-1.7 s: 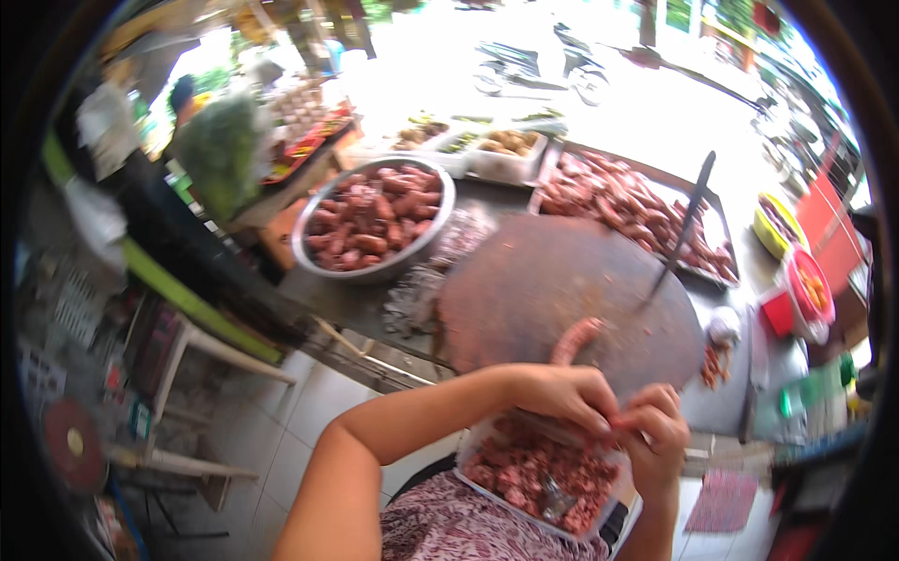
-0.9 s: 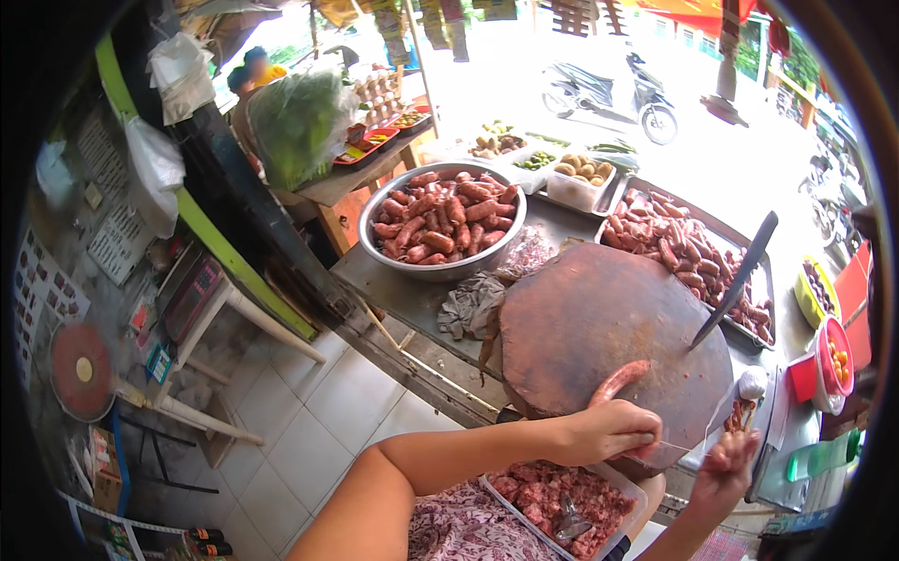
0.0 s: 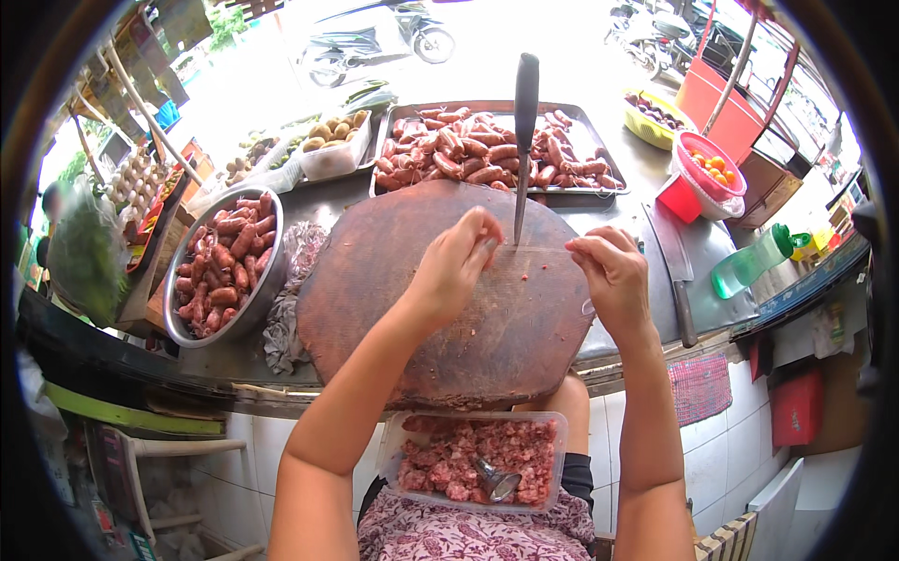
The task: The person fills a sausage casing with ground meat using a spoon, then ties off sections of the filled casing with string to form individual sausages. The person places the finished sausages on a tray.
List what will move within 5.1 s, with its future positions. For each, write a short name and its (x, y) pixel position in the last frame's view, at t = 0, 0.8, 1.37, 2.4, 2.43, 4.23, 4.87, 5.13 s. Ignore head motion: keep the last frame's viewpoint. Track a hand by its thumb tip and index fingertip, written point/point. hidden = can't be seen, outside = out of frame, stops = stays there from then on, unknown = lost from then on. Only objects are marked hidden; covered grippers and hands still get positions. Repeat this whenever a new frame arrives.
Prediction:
long filled sausage: (480, 236) (435, 316) (435, 316) (435, 316) (435, 316) (429, 308) (438, 322) (442, 326)
white string: (551, 250) (583, 306) (550, 338) hidden hidden (536, 325) (532, 320) (530, 320)
small white pricking tool: hidden hidden hidden hidden hidden (644, 236) (639, 243) (684, 237)
left hand: (487, 246)/(487, 244) (505, 379)/(517, 392) (488, 392)/(508, 365) (512, 427)/(509, 407) (517, 425)/(514, 406) (441, 300)/(415, 243) (441, 304)/(429, 247) (446, 307)/(435, 246)
right hand: (586, 256)/(585, 257) (558, 340)/(550, 346) (502, 409)/(508, 404) (503, 426)/(524, 426) (502, 424)/(525, 423) (643, 244)/(644, 236) (640, 250)/(643, 239) (671, 241)/(673, 236)

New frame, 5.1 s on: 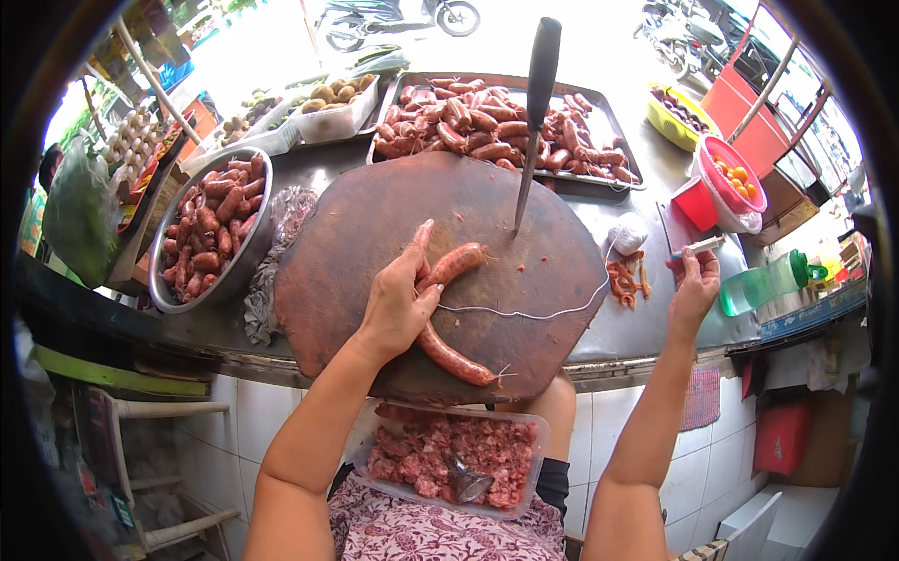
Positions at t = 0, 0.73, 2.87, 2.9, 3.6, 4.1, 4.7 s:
long filled sausage: (426, 311) (433, 329) (420, 374) (415, 380) (435, 424) (423, 450) (427, 433)
white string: (523, 314) (499, 311) (595, 304) (596, 309) (542, 345) (549, 348) (561, 345)
small white pricking tool: (700, 247) (533, 236) (667, 280) stops
left hand: (433, 291)/(427, 223) (445, 301)/(444, 232) (422, 267)/(443, 260) (421, 276)/(454, 264) (479, 389)/(485, 402) (491, 382)/(479, 416) (472, 356)/(469, 392)
right hand: (684, 248)/(687, 243) (509, 249)/(517, 235) (525, 371)/(529, 314) (537, 362)/(540, 302) (510, 407)/(490, 354) (495, 417)/(483, 362) (500, 421)/(489, 397)

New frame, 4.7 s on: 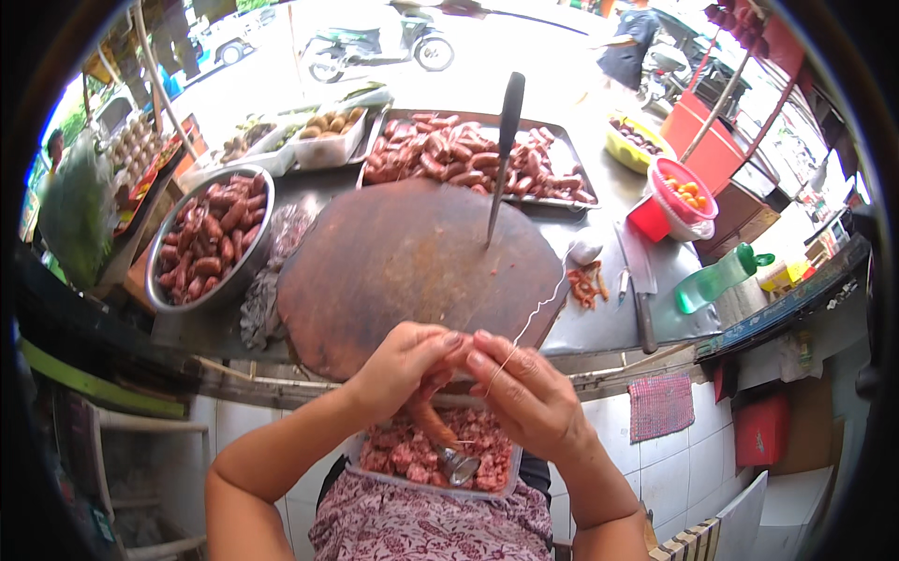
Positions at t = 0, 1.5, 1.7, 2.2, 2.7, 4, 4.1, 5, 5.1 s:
long filled sausage: (426, 396) (372, 349) (398, 329) (433, 309) (443, 269) (445, 259) stops
short sausage link: hidden hidden hidden hidden (511, 229) (454, 242) (462, 235) (426, 131) hidden
white string: (531, 317) (521, 319) (512, 286) (507, 269) hidden (484, 256) (498, 244) stops
left hand: (460, 331)/(458, 365) (408, 295)/(409, 331) (431, 280)/(431, 309) (501, 273)/(493, 291) (486, 219)/(485, 233) (473, 256)/(473, 245) (479, 237)/(481, 232) (442, 119)/(437, 116) (438, 133)/(437, 129)
right hand: (486, 385)/(477, 356) (641, 279)/(635, 280) (629, 280)/(621, 274) (496, 293)/(497, 258) (509, 235)/(504, 222) (498, 271)/(488, 269) (512, 250)/(507, 254) (507, 243)/(509, 246) (509, 239)/(510, 242)

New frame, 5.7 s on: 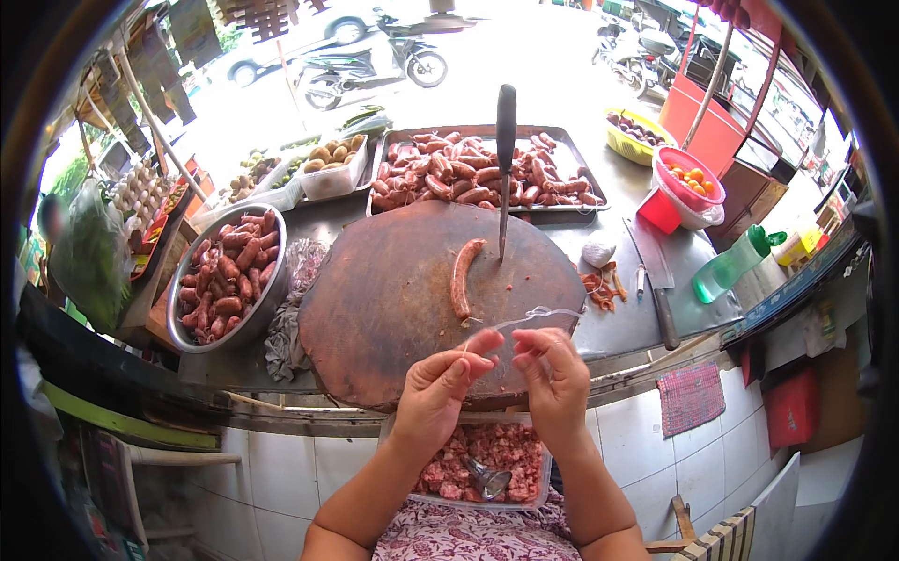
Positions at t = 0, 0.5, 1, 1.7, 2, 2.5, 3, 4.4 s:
long filled sausage: (459, 278) (459, 278) (459, 278) (459, 278) (459, 278) (460, 272) (484, 361) (451, 437)
white string: (531, 314) (561, 328) (556, 342) (549, 363) (550, 366) (571, 333) hidden (539, 368)
left hand: (461, 362)/(484, 362) (480, 397)/(488, 416) (502, 407)/(508, 373) (484, 399)/(494, 394) (496, 404)/(505, 379) (476, 263)/(460, 249) (515, 360)/(495, 310) (490, 407)/(493, 435)
right hand: (506, 363)/(504, 338) (501, 380)/(503, 374) (492, 407)/(504, 405) (490, 398)/(495, 398) (499, 396)/(484, 381) (481, 426)/(483, 392) (488, 382)/(487, 362) (509, 418)/(514, 411)

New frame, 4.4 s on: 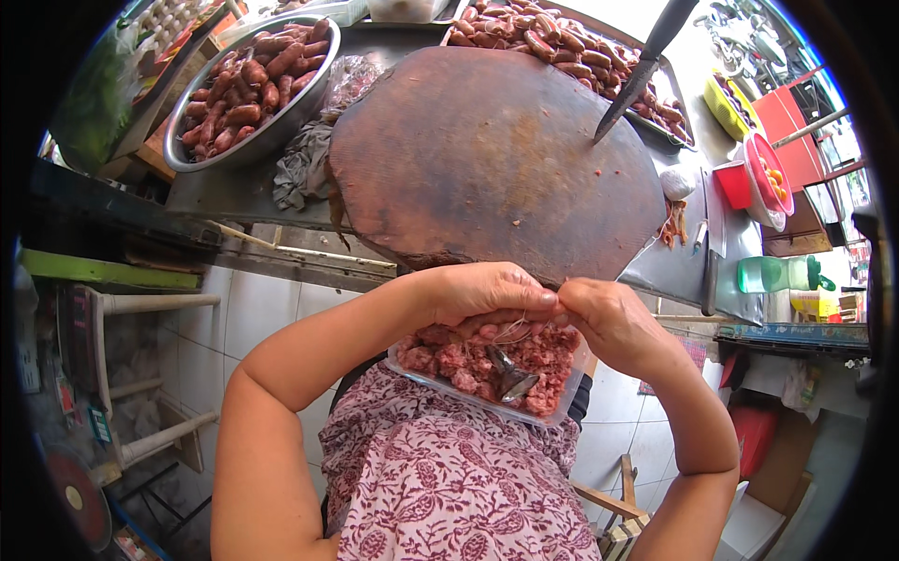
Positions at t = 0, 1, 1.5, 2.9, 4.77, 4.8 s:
long filled sausage: (499, 320) (522, 337) (534, 345) (451, 299) (510, 293) (509, 293)
white string: (618, 273) (592, 287) (592, 309) (555, 297) (589, 280) (587, 281)
left hand: (555, 297)/(540, 332) (546, 353)/(541, 325) (522, 366)/(525, 357) (459, 276)/(444, 309) (512, 236)/(513, 261) (513, 235)/(515, 259)
right hand: (564, 317)/(571, 311) (541, 321)/(540, 334) (547, 362)/(555, 373) (609, 335)/(617, 326) (705, 244)/(698, 250) (700, 246)/(694, 253)

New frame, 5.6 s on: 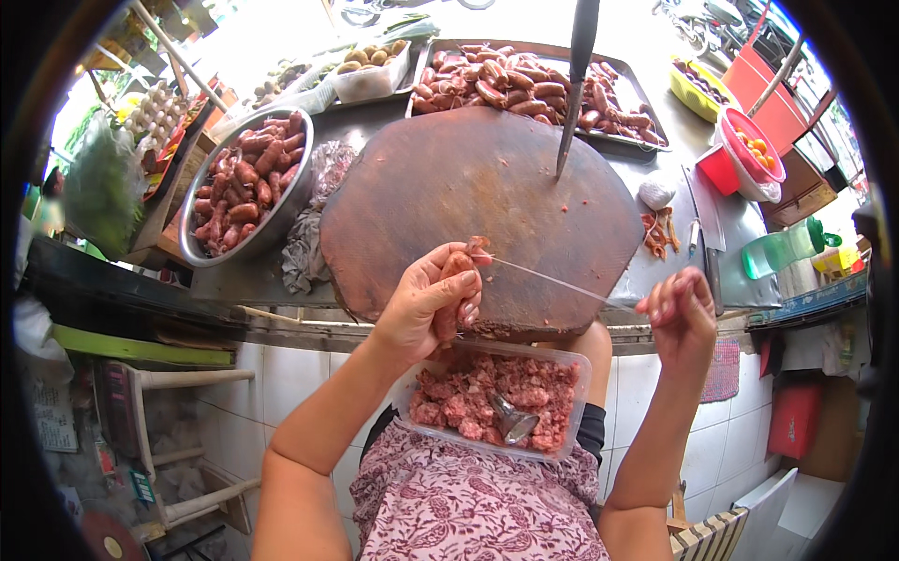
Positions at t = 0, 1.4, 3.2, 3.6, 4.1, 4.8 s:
long filled sausage: (452, 292) (537, 143) hidden hidden hidden hidden
white string: (559, 282) (571, 145) (624, 300) (527, 303) (572, 324) (512, 247)
left hand: (468, 272)/(484, 257) (562, 148)/(559, 147) (537, 359)/(544, 342) (494, 344)/(512, 337) (511, 361)/(527, 351) (505, 273)/(518, 269)
right hand: (684, 285)/(676, 286) (583, 144)/(585, 141) (549, 348)/(553, 233) (548, 317)/(546, 288) (519, 362)/(511, 358) (504, 275)/(511, 271)

